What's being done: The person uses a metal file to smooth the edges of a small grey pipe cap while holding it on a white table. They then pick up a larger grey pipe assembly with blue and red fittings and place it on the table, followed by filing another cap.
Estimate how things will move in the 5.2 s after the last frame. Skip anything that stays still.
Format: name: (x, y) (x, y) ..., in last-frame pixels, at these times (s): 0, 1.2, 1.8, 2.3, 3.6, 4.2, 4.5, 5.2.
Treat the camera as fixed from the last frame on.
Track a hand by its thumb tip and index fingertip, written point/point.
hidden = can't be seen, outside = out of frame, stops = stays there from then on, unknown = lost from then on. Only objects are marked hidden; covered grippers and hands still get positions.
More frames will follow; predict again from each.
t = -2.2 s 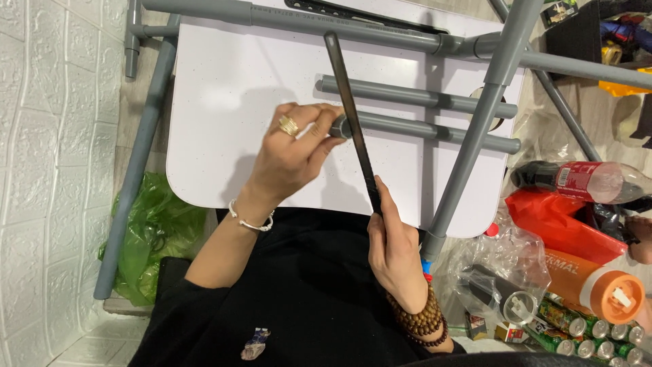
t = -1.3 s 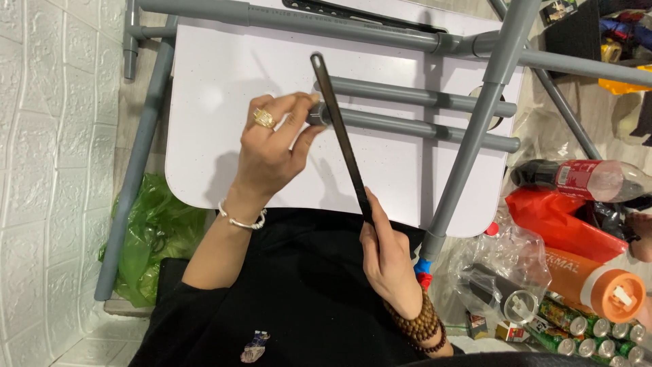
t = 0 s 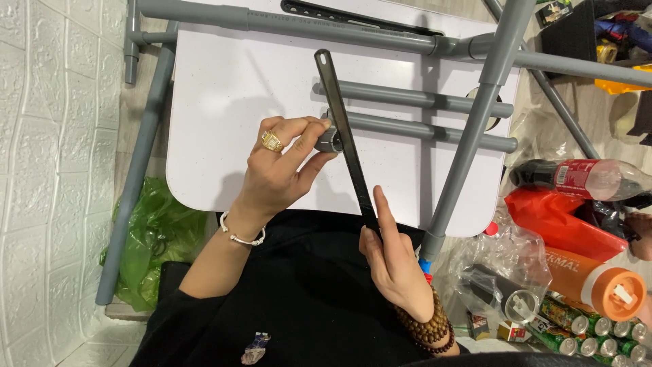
long dark flat metal file blade: (346, 140) (339, 134) (338, 135) (342, 153) (348, 149) (342, 142) (344, 134) (342, 132)
right hand: (368, 234)/(376, 186) (357, 232)/(365, 183) (358, 232)/(363, 188) (359, 239)/(367, 202) (364, 240)/(371, 196) (356, 236)/(362, 188) (356, 230)/(363, 182) (356, 228)/(364, 182)

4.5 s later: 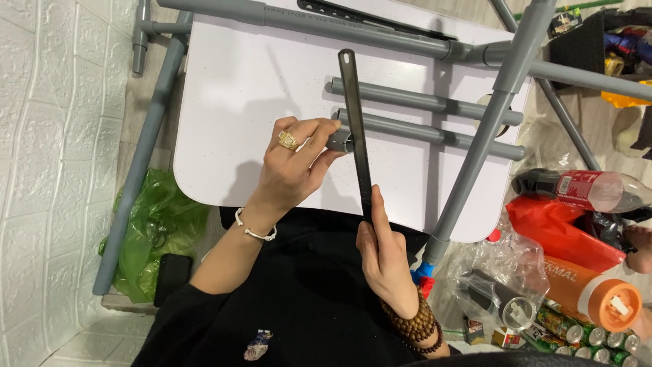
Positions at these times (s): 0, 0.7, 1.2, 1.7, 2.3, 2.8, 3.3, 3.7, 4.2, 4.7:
long dark flat metal file blade: (359, 136) (357, 133) (358, 149) (357, 152) (362, 137) (356, 147) (347, 147) (354, 150) (356, 163) (364, 183)
small grey pipe cap: (341, 141) (339, 134) (334, 131) (333, 139) (344, 148) (339, 146) (325, 128) (331, 127) (335, 149) (341, 178)
left hand: (344, 148)/(337, 125) (346, 145)/(339, 121) (337, 145)/(333, 115) (337, 150)/(334, 126) (345, 157)/(344, 135) (338, 158)/(337, 134) (330, 140)/(324, 116) (333, 141)/(329, 117) (344, 155)/(336, 138) (348, 182)/(345, 165)
right hand: (365, 231)/(375, 184) (365, 229)/(376, 183) (367, 235)/(374, 188) (368, 239)/(375, 193) (372, 222)/(374, 178) (362, 230)/(371, 184) (359, 231)/(363, 187) (366, 234)/(370, 185) (373, 248)/(378, 199) (375, 251)/(381, 212)

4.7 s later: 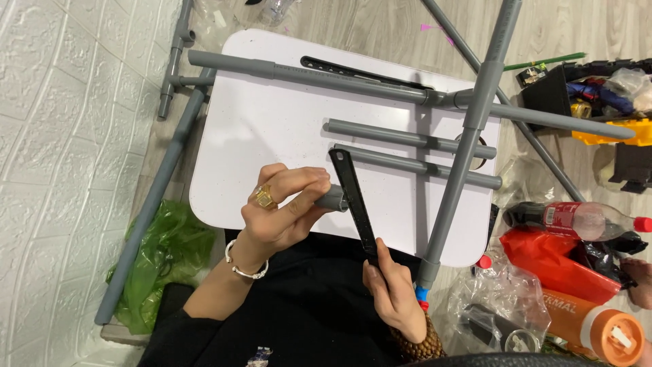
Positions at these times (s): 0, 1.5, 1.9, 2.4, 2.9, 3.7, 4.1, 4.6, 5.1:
long dark flat metal file blade: (357, 207) (346, 187) (341, 186) (344, 179) stops
small grey pipe cap: (332, 198) (322, 177) (320, 178) (320, 173) (322, 173) (318, 178) (321, 178) (323, 182) (324, 183)
left hand: (338, 202)/(334, 186) (329, 188)/(319, 167) (329, 189)/(319, 166) (326, 189)/(315, 163) (330, 189)/(318, 165) (329, 190)/(312, 167) (330, 189)/(314, 169) (334, 191)/(315, 173) (333, 194)/(316, 175)
right hand: (370, 272)/(372, 233) (355, 269)/(361, 227) (353, 268)/(359, 225) (352, 269)/(360, 221) (350, 265)/(358, 217) (355, 265)/(359, 220) stops

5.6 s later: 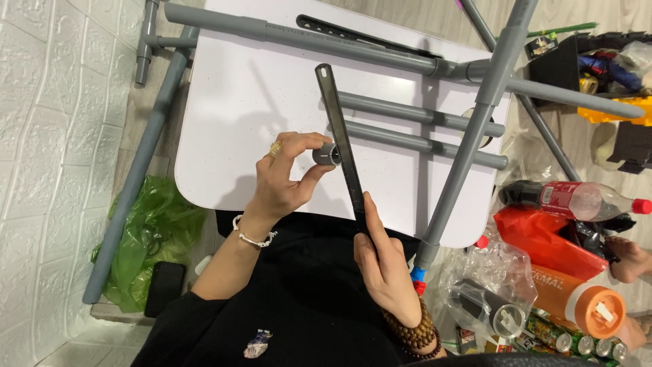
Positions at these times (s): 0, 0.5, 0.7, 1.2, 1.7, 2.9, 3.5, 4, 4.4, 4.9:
long dark flat metal file blade: (344, 150) (345, 151) (340, 151) (335, 155) (317, 145) (327, 164) (326, 184) (332, 177) (336, 169) (336, 170)
small grey pipe cap: (327, 154) (324, 149) (322, 155) (319, 159) (311, 147) hidden hidden hidden hidden (319, 162)
left hand: (336, 165)/(322, 145) (326, 159)/(316, 138) (326, 165)/(316, 147) (327, 168)/(319, 148) (319, 154)/(308, 138) (318, 139)/(310, 148) (298, 162)/(294, 172) (289, 155)/(288, 169) (310, 150)/(303, 159) (314, 162)/(308, 152)
right hand: (360, 241)/(365, 190) (356, 236)/(362, 188) (358, 227)/(356, 185) (351, 235)/(351, 192) (340, 220)/(335, 178) (357, 214)/(344, 177) (360, 213)/(338, 182) (368, 199)/(340, 172) (377, 196)/(351, 167) (381, 195)/(355, 167)

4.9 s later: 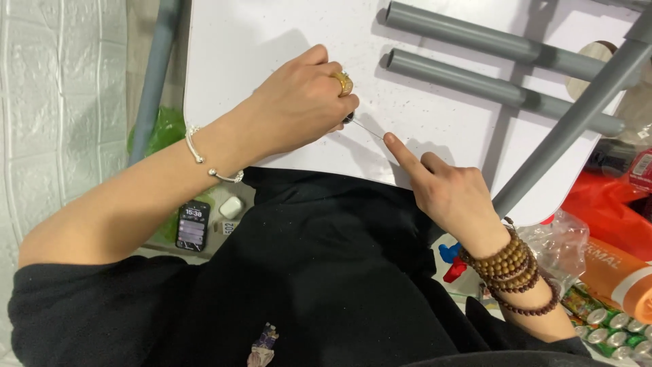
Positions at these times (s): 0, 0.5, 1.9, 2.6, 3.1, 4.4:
long dark flat metal file blade: (367, 128) (369, 125) (372, 117) (384, 115) (375, 106) (390, 105)
small grey pipe cap: (347, 118) (347, 121) (340, 106) (335, 96) (328, 91) (327, 86)
left hand: (340, 117)/(334, 103) (338, 126)/(336, 108) (332, 114)/(333, 95) (334, 111)/(329, 87) (332, 109)/(332, 81) (321, 105)/(332, 73)
right hand: (420, 166)/(392, 129) (409, 163)/(394, 125) (421, 156)/(403, 117) (445, 154)/(412, 118) (442, 145)/(406, 111) (445, 136)/(417, 109)

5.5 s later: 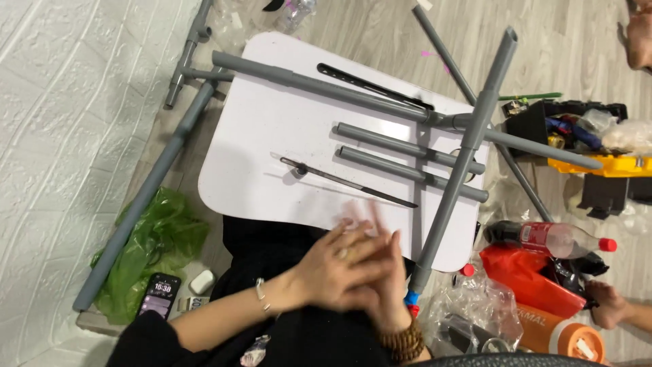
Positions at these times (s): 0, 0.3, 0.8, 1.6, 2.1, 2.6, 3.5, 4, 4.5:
grey pipe assembly with blue and red tap: (466, 158) (466, 158) (466, 158) (466, 158) (465, 177) (495, 140) outside outside (566, 13)
left hand: (377, 308)/(396, 264) (324, 307)/(335, 290) (281, 267)/(296, 249) (289, 265)/(299, 250) (286, 142)/(285, 123) (294, 88)/(281, 70) (404, 56)/(404, 42) (397, 58)/(390, 30) (361, 22)/outside
right hand: (395, 232)/(369, 203) (345, 318)/(353, 280) (356, 283)/(351, 262) (360, 289)/(373, 261) (424, 267)/(439, 258) (463, 239)/(472, 231) (544, 74)/(540, 45) (515, 75)/(505, 50) (503, 39)/(508, 17)

